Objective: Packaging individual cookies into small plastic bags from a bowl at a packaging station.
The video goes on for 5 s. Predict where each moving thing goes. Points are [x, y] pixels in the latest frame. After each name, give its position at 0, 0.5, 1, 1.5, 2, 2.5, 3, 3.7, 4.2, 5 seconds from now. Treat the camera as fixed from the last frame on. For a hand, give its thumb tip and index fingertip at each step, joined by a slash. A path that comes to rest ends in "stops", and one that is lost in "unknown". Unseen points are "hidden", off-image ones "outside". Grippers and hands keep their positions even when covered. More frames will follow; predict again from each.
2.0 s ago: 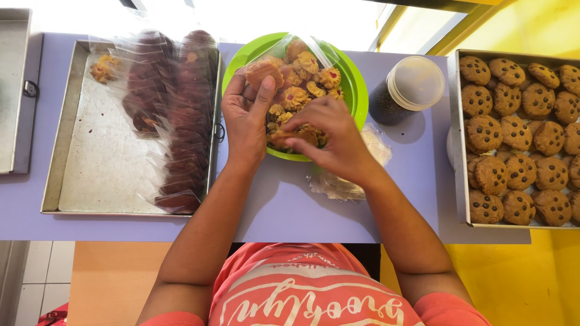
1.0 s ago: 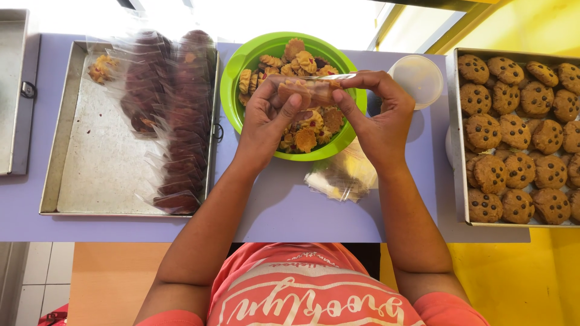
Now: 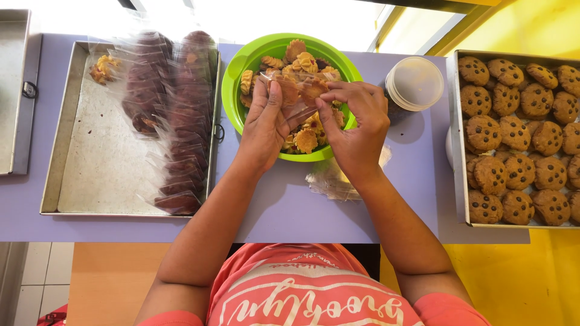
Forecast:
clear plastic bag with cookies: [297, 94] [296, 99] [312, 120] [314, 126] [324, 107] [324, 106] [317, 99] [48, 52] [96, 73] [106, 75]
left hand: [276, 87]/[284, 72] [294, 96]/[289, 75] [310, 118]/[309, 90] [303, 108]/[319, 102] [321, 119]/[328, 103] [320, 112]/[325, 103] [314, 110]/[310, 94] [20, 37]/[2, 21] [91, 60]/[88, 64] [78, 60]/[51, 29]
right hand: [319, 96]/[322, 98] [336, 92]/[330, 92] [339, 113]/[322, 110] [329, 126]/[331, 122] [348, 96]/[351, 94] [348, 92]/[349, 88] [335, 96]/[344, 85] [357, 104]/[369, 87] [370, 100]/[379, 91] [363, 104]/[371, 94]

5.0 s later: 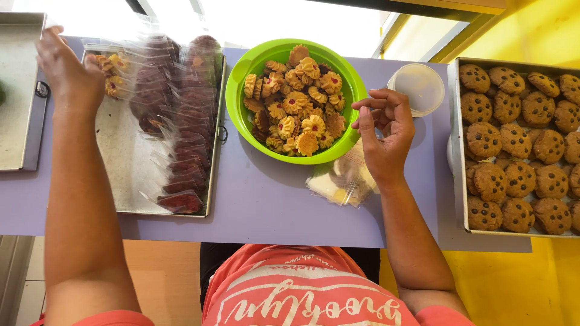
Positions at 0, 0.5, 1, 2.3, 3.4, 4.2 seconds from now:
clear plastic bag: hidden hidden hidden [351, 180] [334, 121] [335, 106]
left hand: [89, 61]/[64, 31] [349, 204]/[351, 189] [341, 205]/[350, 173] [351, 186]/[358, 187] [311, 117]/[310, 97] [319, 111]/[327, 97]
right hand: [363, 108]/[371, 99] [369, 86]/[378, 71] [359, 94]/[361, 82] [350, 100]/[346, 89] [366, 110]/[364, 87] [336, 109]/[357, 101]

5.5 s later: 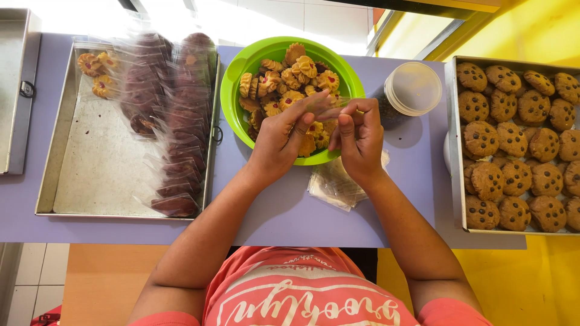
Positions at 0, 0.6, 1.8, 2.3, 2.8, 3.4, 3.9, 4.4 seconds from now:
clear plastic bag: [332, 108] [338, 110] [332, 130] [274, 86] [282, 87] [298, 90] [314, 101] [318, 106]
flower-shaped jam cookie: [306, 145] [306, 145] [306, 145] [306, 145] [303, 145] [345, 120] [335, 107] [329, 110]
left hand: [309, 112]/[326, 87] [302, 115]/[318, 90] [325, 125]/[331, 120] [254, 91]/[265, 89] [269, 91]/[278, 88] [282, 93]/[292, 91] [303, 102]/[314, 98] [307, 106]/[317, 101]
right hand: [344, 114]/[343, 112] [322, 119]/[316, 108] [309, 134]/[306, 124] [323, 117]/[324, 100] [303, 143]/[301, 131] [350, 120]/[356, 106] [338, 112]/[348, 105] [338, 109]/[338, 107]

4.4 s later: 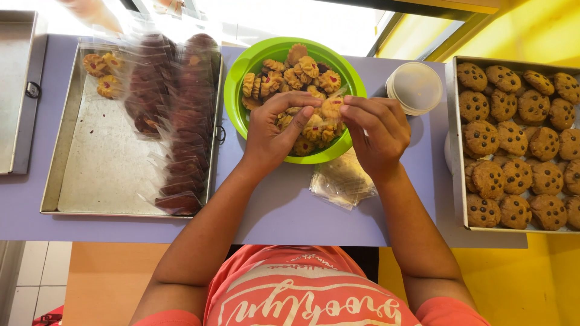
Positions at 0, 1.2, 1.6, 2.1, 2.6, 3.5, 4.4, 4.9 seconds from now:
clear plastic bag: [322, 104] [320, 102] [318, 105] [312, 108] [328, 109] [299, 81] [306, 83] [304, 83]
flower-shaped jam cookie: [333, 108] [318, 109] [308, 116] [310, 129] [321, 123] [290, 107] stops
left hand: [310, 104]/[320, 99] [320, 119]/[322, 94] [315, 117]/[313, 98] [315, 117]/[310, 103] [309, 106]/[310, 103] [268, 88]/[269, 87] stops
right hand: [341, 107]/[341, 105] [339, 123]/[332, 107] [319, 125]/[322, 107] [322, 120]/[322, 112] [323, 119]/[327, 99] [316, 121]/[318, 110] [313, 134]/[318, 116] [310, 141]/[316, 121]

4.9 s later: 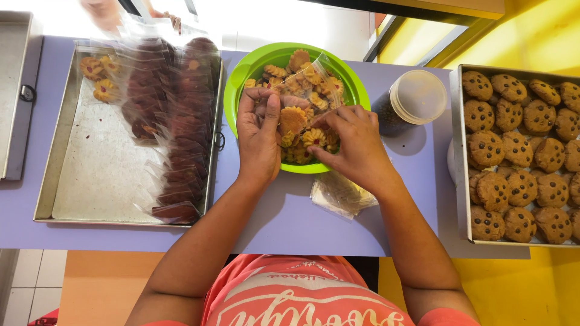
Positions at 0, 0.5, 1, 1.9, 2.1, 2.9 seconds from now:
clear plastic bag: [306, 92] [301, 91] [304, 91] [323, 105] [325, 108] [321, 118]
flower-shaped jam cookie: [293, 120] [288, 120] [290, 120] [303, 124] [305, 125] [312, 132]
flower-shaped jam cookie: [314, 138] [322, 128] [352, 103] [375, 96] [368, 98] [333, 113]
left hand: [273, 98]/[273, 96] [269, 96]/[267, 96] [270, 96]/[268, 96] [283, 101]/[285, 101] [288, 104]/[290, 104] [302, 112]/[303, 106]
right hand: [312, 151]/[318, 131] [314, 140]/[326, 119] [347, 113]/[359, 99] [370, 106]/[392, 84] [363, 106]/[383, 87] [333, 114]/[352, 100]

